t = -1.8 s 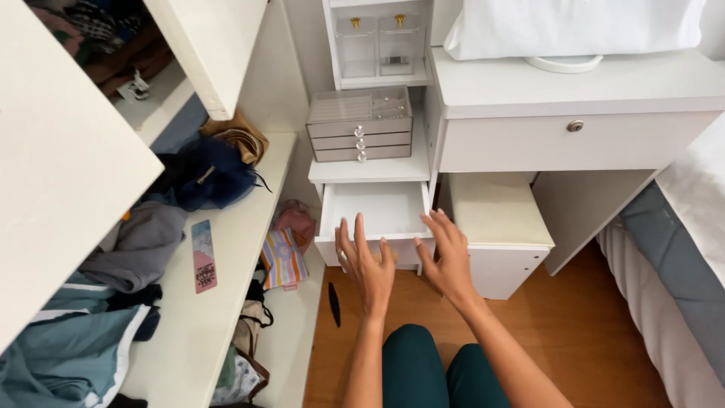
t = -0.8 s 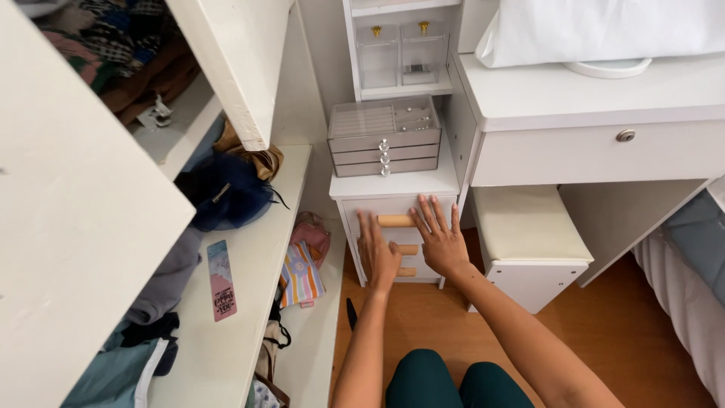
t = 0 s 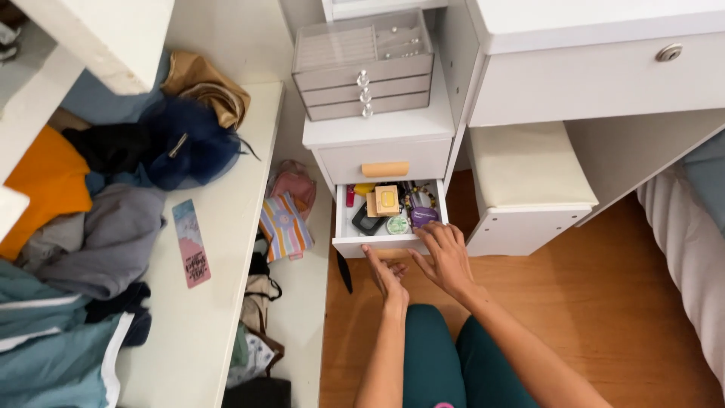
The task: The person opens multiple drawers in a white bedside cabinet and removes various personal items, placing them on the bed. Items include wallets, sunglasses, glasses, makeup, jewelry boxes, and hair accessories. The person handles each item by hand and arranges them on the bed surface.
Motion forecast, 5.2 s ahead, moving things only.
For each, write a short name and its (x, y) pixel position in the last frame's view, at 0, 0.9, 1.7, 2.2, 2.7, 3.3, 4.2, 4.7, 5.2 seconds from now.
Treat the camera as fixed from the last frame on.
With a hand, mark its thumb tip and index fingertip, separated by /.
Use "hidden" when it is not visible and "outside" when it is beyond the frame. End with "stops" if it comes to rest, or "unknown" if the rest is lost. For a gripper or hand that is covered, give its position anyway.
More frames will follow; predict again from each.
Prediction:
small tan cardboard box: (385, 201) (386, 225) (365, 210) (356, 208) (409, 200) outside outside outside outside
black makeup palette case: (368, 220) (368, 220) (384, 202) (388, 212) (474, 196) outside outside outside outside
left hand: (367, 246)/(379, 252) (403, 236)/(374, 217) (381, 215)/(354, 207) (374, 209)/(345, 211) (417, 206)/(395, 195) outside outside outside outside
right hand: (409, 252)/(415, 233) (412, 251)/(415, 254) (401, 235)/(380, 208) (394, 236)/(405, 205) (463, 219)/(483, 200) outside outside outside outside

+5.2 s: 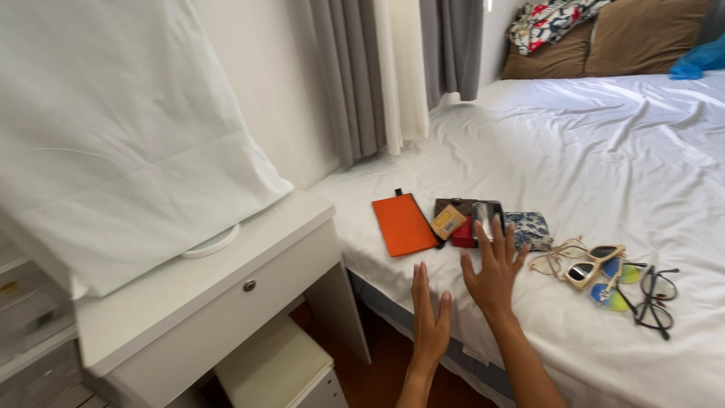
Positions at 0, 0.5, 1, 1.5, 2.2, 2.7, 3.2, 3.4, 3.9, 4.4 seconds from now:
round green tin with small white tube: outside outside outside outside outside outside outside (324, 370) (499, 268) (475, 226)
purple oval case: outside outside outside outside outside outside outside (346, 354) (524, 244) (492, 219)
left hand: (446, 291)/(424, 263) outside outside outside outside outside outside (328, 369)/(319, 360) (497, 264)/(497, 255) (477, 221)/(470, 215)
right hand: (463, 252)/(477, 224) (328, 374)/(349, 331) outside outside outside outside outside (341, 357)/(339, 344) (523, 246)/(525, 229) (493, 218)/(490, 210)

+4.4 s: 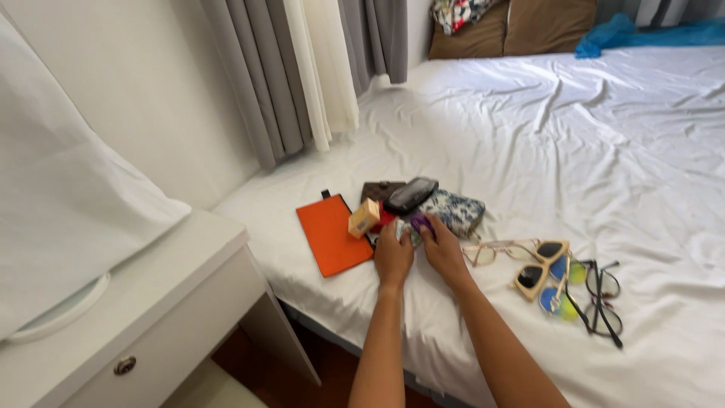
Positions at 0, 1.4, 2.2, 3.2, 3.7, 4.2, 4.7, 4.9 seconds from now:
purple oval case: (423, 224) (433, 244) stops
left hand: (407, 229)/(400, 221) (400, 327)/(382, 289) outside outside outside outside outside outside
right hand: (422, 225)/(420, 214) (424, 256)/(424, 235) outside outside outside outside outside outside

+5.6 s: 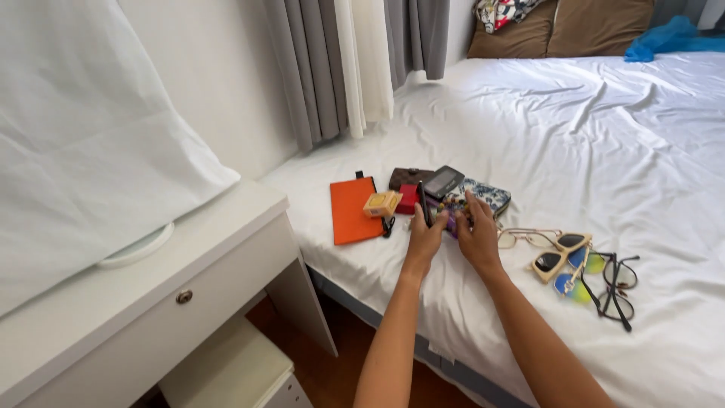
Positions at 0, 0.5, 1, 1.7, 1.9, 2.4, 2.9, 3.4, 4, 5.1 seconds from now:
left hand: (446, 210)/(416, 203) (433, 206)/(425, 192) (443, 210)/(427, 193) (386, 264)/(368, 245) (321, 335)/(303, 307) outside outside outside outside outside
right hand: (459, 211)/(467, 189) (446, 194)/(443, 180) (443, 190)/(443, 170) (453, 205)/(465, 171) (412, 244)/(428, 197) outside/(193, 395) outside outside outside outside

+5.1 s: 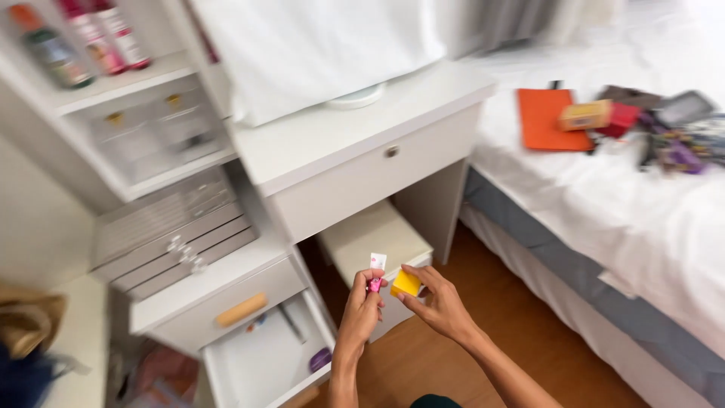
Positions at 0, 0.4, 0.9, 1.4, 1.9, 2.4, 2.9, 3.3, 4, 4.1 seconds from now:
pink cosmetic tube: (376, 275) (513, 208) (655, 167) (692, 161) outside (719, 177) stops
small yellow box: (407, 283) (553, 226) (708, 184) outside outside outside stops
left hand: (373, 295)/(384, 277) (520, 231)/(529, 203) (675, 189)/(684, 152) outside outside outside (541, 249)/(495, 211) (331, 313)/(293, 300) (297, 378)/(292, 384) (298, 379)/(297, 379)
right hand: (398, 295)/(401, 266) (554, 237)/(568, 203) (719, 188)/outside outside outside outside (568, 233)/(599, 201) (372, 319)/(373, 290) (296, 379)/(309, 369) (299, 376)/(310, 368)

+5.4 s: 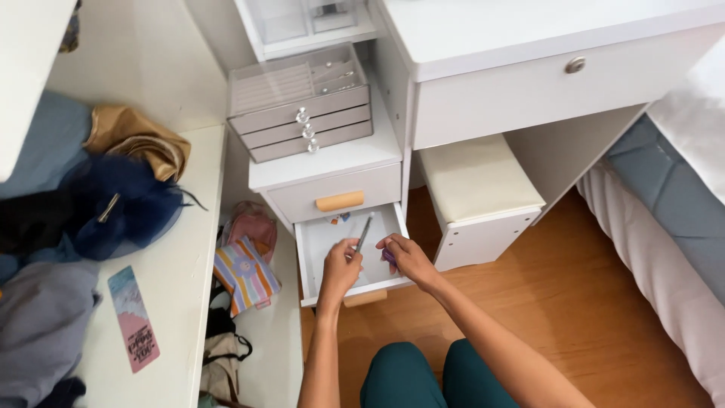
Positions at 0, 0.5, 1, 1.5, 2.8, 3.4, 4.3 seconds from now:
thin grey makeup pencil: (362, 236) (503, 202) outside outside outside outside hidden
small translucent purple container: (390, 257) (534, 232) outside outside outside hidden hidden
left hand: (358, 256)/(359, 243) (496, 232)/(500, 212) outside outside outside (665, 190)/(659, 166) (366, 226)/(355, 221)
right hand: (390, 239)/(379, 249) (512, 221)/(507, 230) outside outside outside outside (391, 278)/(389, 255)

